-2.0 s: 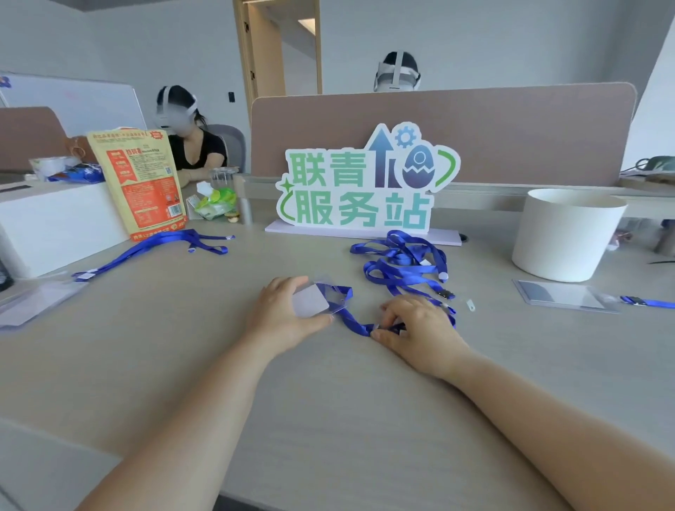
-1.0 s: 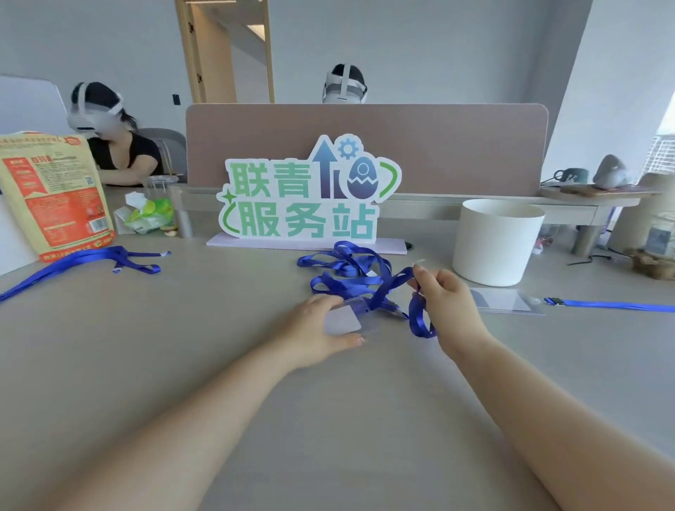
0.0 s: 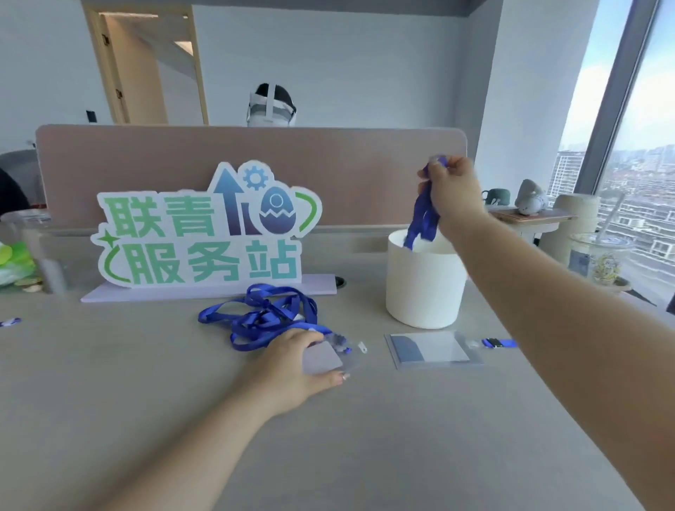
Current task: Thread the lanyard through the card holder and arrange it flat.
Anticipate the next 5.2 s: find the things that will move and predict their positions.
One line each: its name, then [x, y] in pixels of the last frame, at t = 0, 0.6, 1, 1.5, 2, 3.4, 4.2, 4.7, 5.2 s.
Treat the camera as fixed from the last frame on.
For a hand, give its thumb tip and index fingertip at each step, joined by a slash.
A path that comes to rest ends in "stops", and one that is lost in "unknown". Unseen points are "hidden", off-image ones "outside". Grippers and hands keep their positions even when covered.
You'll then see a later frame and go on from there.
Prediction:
clear card holder with white card: [325, 357] [323, 361] [268, 392] [242, 414] [232, 411] [216, 411] [218, 416] stops
blue lanyard: [425, 209] [434, 234] hidden hidden hidden hidden hidden hidden hidden
blue lanyard: [276, 329] [276, 329] [276, 329] [276, 329] [276, 329] [262, 349] [261, 346] [257, 350] [261, 346]
left hand: [347, 372]/[325, 335] [344, 379]/[323, 333] [291, 416]/[273, 363] [264, 437]/[247, 376] [255, 438]/[237, 366] [241, 439]/[222, 369] [243, 446]/[235, 382] [230, 454]/[237, 385] [234, 455]/[237, 378]
right hand: [440, 165]/[430, 168] [427, 242]/[442, 249] [420, 234]/[463, 254] [409, 285]/[409, 274] [332, 349]/[340, 333] [281, 371]/[283, 382] [279, 367]/[273, 362] [273, 381]/[276, 365] [274, 375]/[276, 358]

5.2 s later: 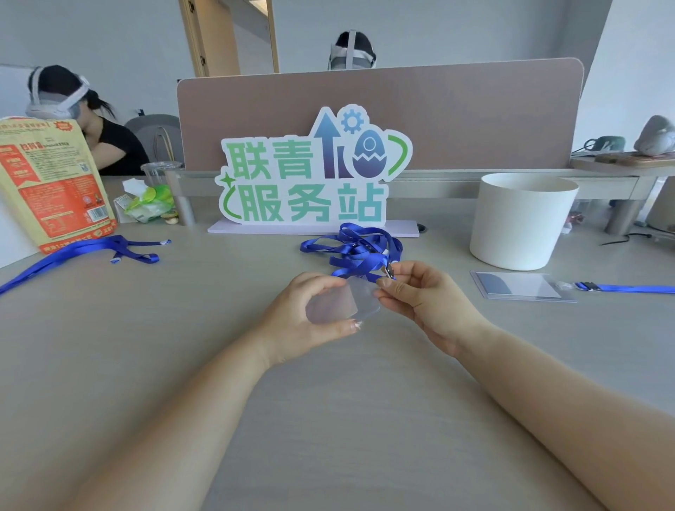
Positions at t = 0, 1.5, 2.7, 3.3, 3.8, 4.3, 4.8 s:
clear card holder with white card: [337, 302] [346, 326] [322, 320] [287, 321] [292, 320] [290, 323] [245, 345]
blue lanyard: [363, 264] [373, 285] [384, 283] [382, 282] [384, 284] [388, 283] [399, 315]
left hand: [359, 326]/[350, 281] [340, 323]/[357, 318] [353, 335]/[363, 307] [373, 333]/[360, 328] [362, 329]/[362, 320] [363, 325]/[364, 317] [350, 356]/[345, 335]
right hand: [381, 281]/[381, 270] [378, 297]/[384, 309] [375, 317]/[374, 314] [383, 323]/[373, 318] [384, 324]/[376, 328] [384, 324]/[373, 319] [413, 312]/[406, 288]

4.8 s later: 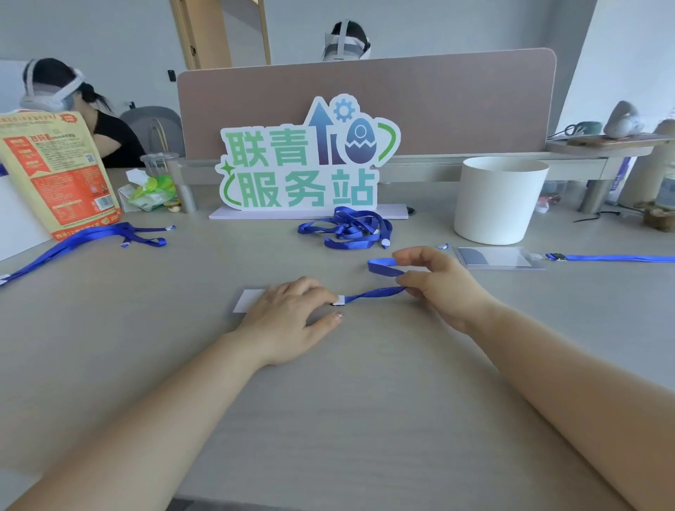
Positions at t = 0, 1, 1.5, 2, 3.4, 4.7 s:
clear card holder with white card: [255, 300] [286, 326] [286, 326] [286, 326] [286, 326] [349, 331]
blue lanyard: [386, 280] [539, 338] [563, 342] [554, 345] [554, 351] [605, 350]
left hand: [344, 314]/[339, 300] [452, 354]/[416, 309] [455, 354]/[422, 313] [440, 350]/[421, 314] [432, 342]/[408, 299] [420, 341]/[389, 313]
right hand: [399, 278]/[393, 258] [636, 320]/[637, 292] outside outside [651, 324]/[636, 294] outside

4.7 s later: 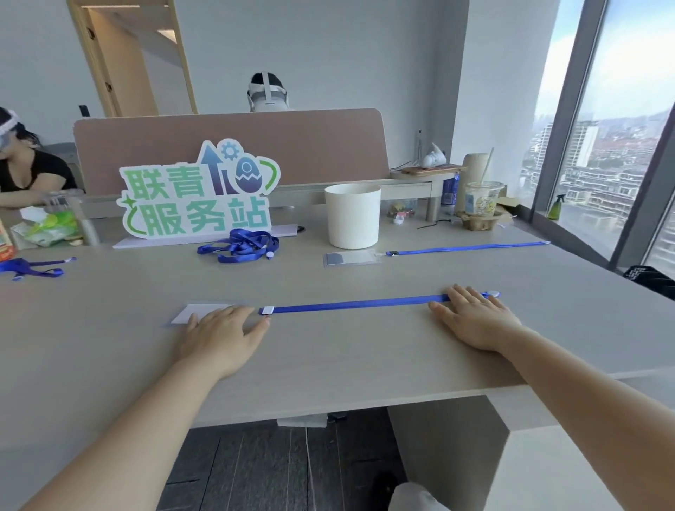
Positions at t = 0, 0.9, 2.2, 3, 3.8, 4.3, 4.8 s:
clear card holder with white card: [204, 313] [352, 298] [358, 273] [351, 274] stops
blue lanyard: [374, 302] [502, 284] [491, 258] [477, 258] hidden hidden hidden
clear card holder with white card: hidden hidden hidden hidden outside outside [16, 330]
left hand: [266, 316]/[253, 303] [358, 312]/[356, 301] [380, 285]/[368, 271] [240, 304]/[231, 291] outside outside [24, 336]/[31, 323]
right hand: [434, 303]/[445, 289] [468, 286]/[467, 277] [473, 265]/[475, 256] [355, 281]/[355, 262] outside/[5, 288] outside [79, 315]/[71, 318]

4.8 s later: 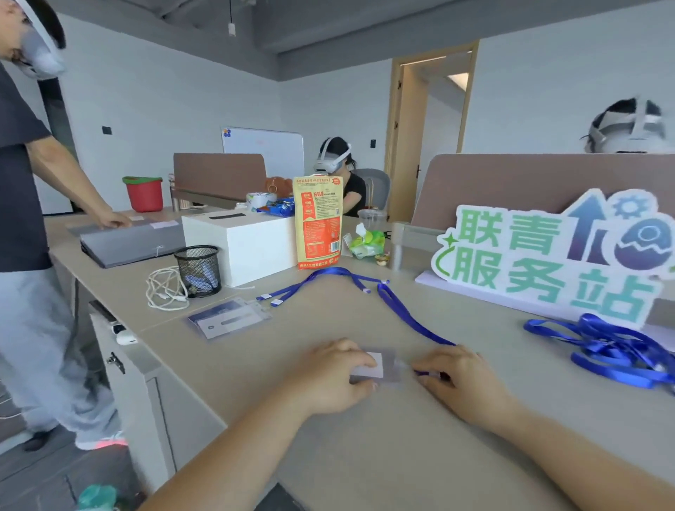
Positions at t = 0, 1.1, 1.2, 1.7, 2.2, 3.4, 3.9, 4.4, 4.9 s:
clear card holder with white card: [371, 366] [488, 390] [431, 364] [491, 388] [507, 370] [485, 328] [515, 386] [500, 347] [531, 371]
blue lanyard: [406, 314] [542, 364] [545, 366] [538, 358] [540, 347] [564, 383] [613, 395] [611, 366] [655, 409]
left hand: [380, 380]/[379, 361] [506, 389]/[493, 397] [503, 387]/[491, 396] [526, 418]/[498, 369] [497, 366]/[509, 358] [468, 333]/[480, 323] [505, 388]/[526, 380] [482, 352]/[502, 343] [506, 376]/[527, 360]
right hand: [425, 377]/[415, 375] [525, 404]/[514, 405] [528, 404]/[520, 410] [527, 401]/[516, 390] [554, 371]/[555, 377] [564, 382]/[572, 394] [614, 356]/[632, 364] [594, 368]/[606, 392] [629, 391]/[643, 378]

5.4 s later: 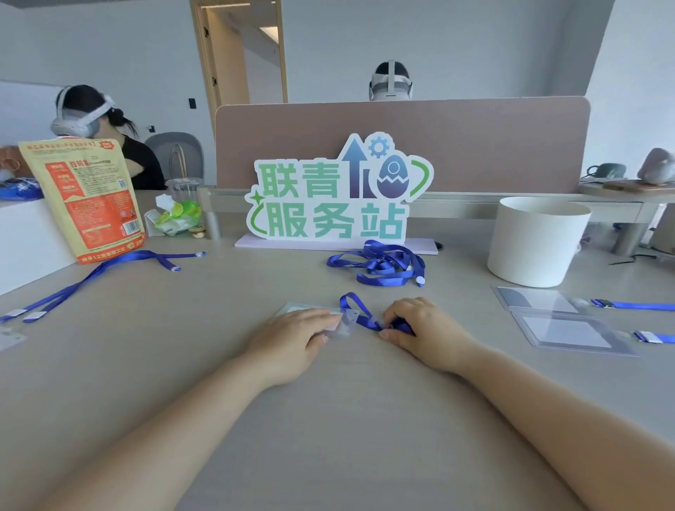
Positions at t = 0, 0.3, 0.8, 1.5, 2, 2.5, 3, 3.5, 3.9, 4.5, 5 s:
clear card holder with white card: [322, 319] [376, 317] [395, 315] [392, 314] [334, 317] [327, 313] [325, 314] [325, 317] [328, 323] stops
blue lanyard: [369, 318] [420, 306] [510, 194] hidden hidden hidden hidden hidden hidden hidden hidden
blue lanyard: [380, 262] [380, 262] [380, 262] [380, 262] [380, 262] [367, 261] [372, 245] [373, 270] [379, 274] [377, 274] [373, 278]
left hand: [323, 330]/[340, 310] [379, 325]/[384, 314] [401, 323]/[409, 308] [401, 322]/[406, 311] [338, 320]/[338, 316] [339, 315]/[339, 306] [339, 315]/[338, 305] [340, 325]/[335, 301] [343, 330]/[331, 303] [343, 335]/[326, 303] [348, 336]/[333, 298]
right hand: [379, 331]/[384, 324] [431, 309]/[426, 310] [530, 183]/[527, 183] [498, 201]/[494, 199] [405, 285]/[399, 270] [381, 261]/[375, 257] [381, 218]/[381, 216] [379, 289]/[378, 273] [379, 298]/[387, 287] [381, 300]/[372, 283] [377, 309]/[365, 292]

